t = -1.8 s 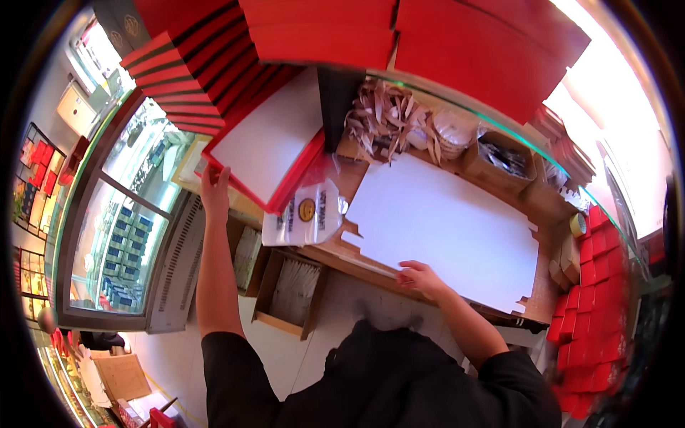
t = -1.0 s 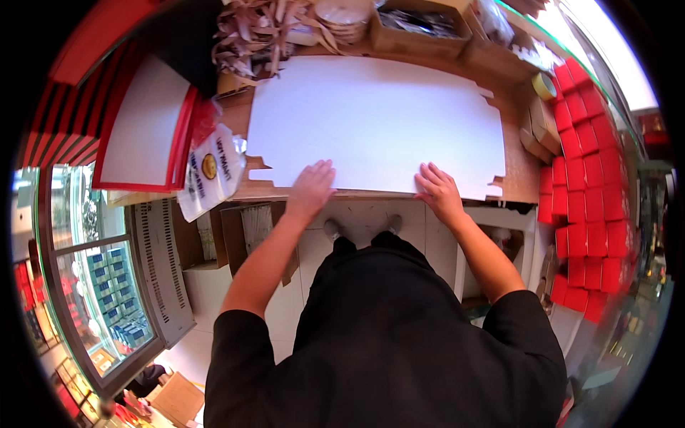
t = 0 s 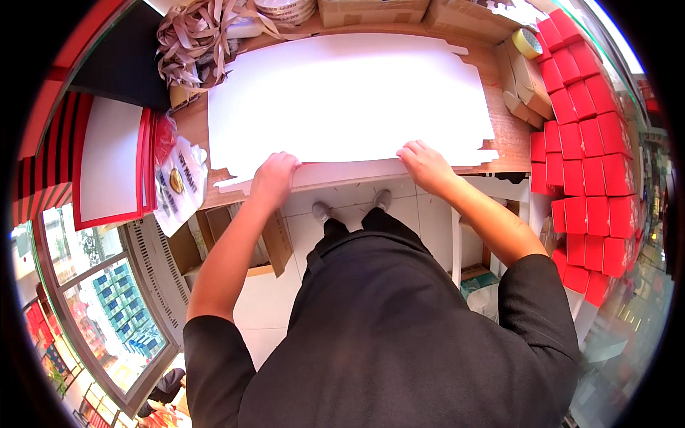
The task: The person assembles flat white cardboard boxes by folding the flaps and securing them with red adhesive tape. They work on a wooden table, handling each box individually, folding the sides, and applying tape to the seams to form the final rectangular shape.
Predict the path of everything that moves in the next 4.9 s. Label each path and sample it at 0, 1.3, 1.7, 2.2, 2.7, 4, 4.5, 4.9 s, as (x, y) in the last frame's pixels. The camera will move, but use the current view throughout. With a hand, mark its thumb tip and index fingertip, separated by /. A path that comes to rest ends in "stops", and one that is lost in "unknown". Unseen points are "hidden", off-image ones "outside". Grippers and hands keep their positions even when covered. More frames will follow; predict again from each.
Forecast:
white die-cut cardboard box blank with red underside: (348, 98) (359, 108) (365, 107) (369, 87) (376, 77) (380, 86) (359, 100) (348, 97)
left hand: (298, 166)/(294, 164) (264, 164)/(258, 168) (404, 178)/(416, 164) (409, 166)/(421, 153) (425, 156)/(430, 143) (421, 149)/(428, 144) (311, 172)/(311, 154) (298, 157)/(288, 145)
right hand: (401, 159)/(403, 156) (459, 142)/(459, 145) (450, 173)/(456, 165) (464, 174)/(457, 156) (485, 182)/(479, 147) (478, 187)/(468, 156) (422, 175)/(428, 156) (419, 137)/(421, 129)

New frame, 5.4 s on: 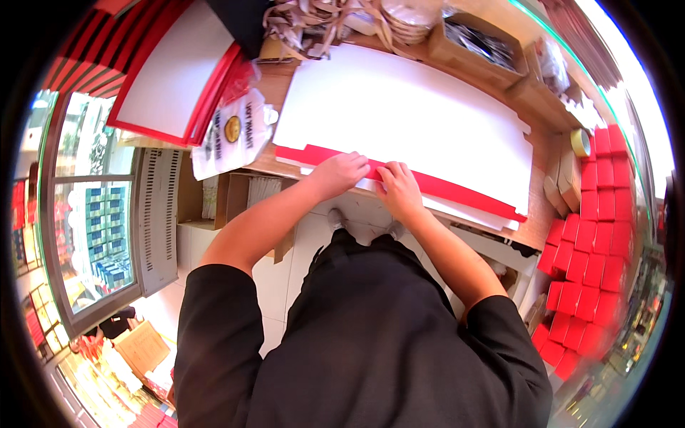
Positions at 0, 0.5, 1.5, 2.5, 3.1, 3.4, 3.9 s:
white die-cut cardboard box blank with red underside: (407, 128) (394, 125) (407, 116) (428, 125) (443, 136) (450, 134) (425, 128)
left hand: (353, 176)/(359, 170) (339, 167)/(338, 165) (346, 153)/(341, 151) (386, 168)/(380, 168) (414, 174)/(408, 173) (414, 172)/(408, 172) (419, 178)/(407, 174)
right hand: (384, 183)/(384, 171) (367, 173)/(364, 164) (387, 163)/(386, 161) (448, 193)/(450, 193) (463, 198)/(469, 200) (483, 202)/(490, 206) (450, 188)/(457, 189)

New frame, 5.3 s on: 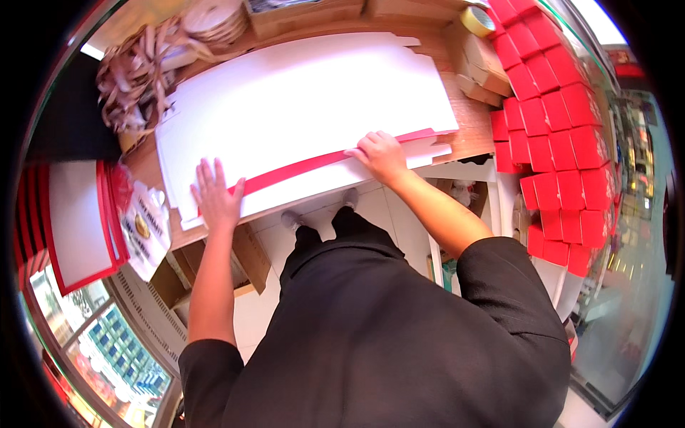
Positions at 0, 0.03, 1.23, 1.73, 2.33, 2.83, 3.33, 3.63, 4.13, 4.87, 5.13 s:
white die-cut cardboard box blank with red underside: (303, 112) (301, 113) (313, 110) (314, 113) (314, 106) (308, 114) (240, 107) (241, 120) (246, 134) (237, 126) (235, 124)
left hand: (241, 180)/(213, 160) (241, 181)/(213, 160) (239, 180)/(215, 162) (235, 186)/(211, 168) (241, 183)/(216, 163) (287, 186)/(288, 170) (324, 201)/(326, 183) (327, 211)/(319, 194) (313, 212)/(307, 207) (298, 204)/(296, 200) (292, 205)/(289, 203)
right hand: (342, 152)/(359, 152) (347, 151)/(364, 151) (386, 141)/(400, 109) (355, 136)/(369, 104) (394, 126)/(407, 101) (459, 101)/(461, 99) (357, 174)/(352, 179) (342, 191)/(338, 196) (346, 171)/(339, 166) (320, 175)/(318, 169) (322, 167)/(317, 165)

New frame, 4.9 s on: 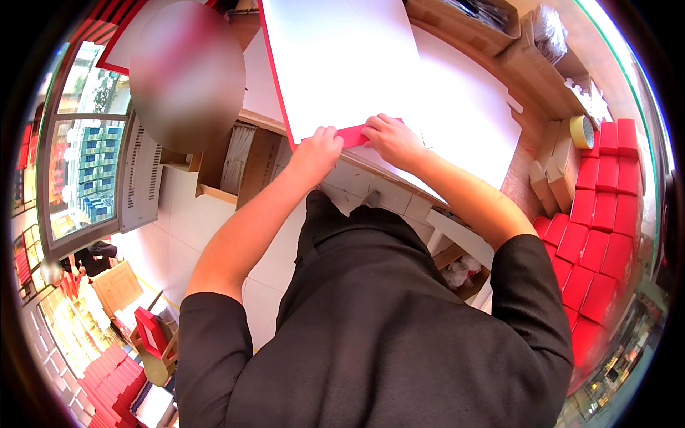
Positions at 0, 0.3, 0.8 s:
left hand: (331, 151)/(332, 146) (325, 148)/(324, 144) (320, 125)/(318, 123)
right hand: (367, 143)/(369, 137) (374, 139)/(371, 135) (381, 114)/(386, 105)

